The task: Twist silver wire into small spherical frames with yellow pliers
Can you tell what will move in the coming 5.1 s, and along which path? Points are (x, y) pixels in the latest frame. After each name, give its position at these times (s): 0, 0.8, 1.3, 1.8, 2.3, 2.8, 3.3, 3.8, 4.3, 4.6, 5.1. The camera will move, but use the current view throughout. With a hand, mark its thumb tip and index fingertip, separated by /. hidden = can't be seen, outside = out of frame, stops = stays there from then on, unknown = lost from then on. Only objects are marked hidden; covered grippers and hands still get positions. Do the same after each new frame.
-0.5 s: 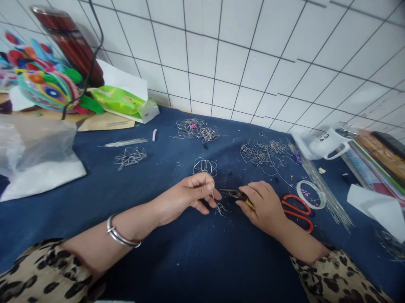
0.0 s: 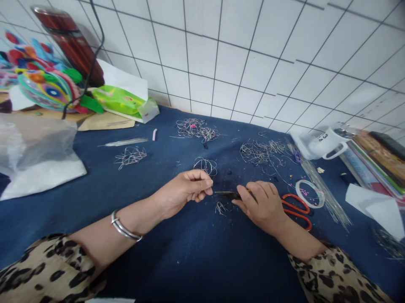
small silver wire piece: (212, 189) (213, 196) (212, 196) (211, 199) (212, 199) (211, 200) (212, 198) (211, 198) (210, 197) (208, 196) (210, 199)
left hand: (213, 183)/(211, 186) (216, 189)/(212, 194) (216, 190)/(211, 194) (216, 193)/(210, 197) (216, 193)/(209, 198) (216, 193)/(210, 197) (216, 189)/(212, 195) (216, 190)/(212, 197) (215, 188)/(212, 194) (212, 190)/(210, 198) (213, 193)/(212, 199)
right hand: (238, 203)/(239, 188) (239, 201)/(236, 191) (237, 203)/(235, 191) (237, 204)/(235, 192) (238, 204)/(236, 193) (236, 205)/(237, 195) (233, 209)/(239, 196) (232, 209)/(237, 195) (231, 209)/(237, 196) (229, 208)/(238, 202) (229, 209)/(238, 207)

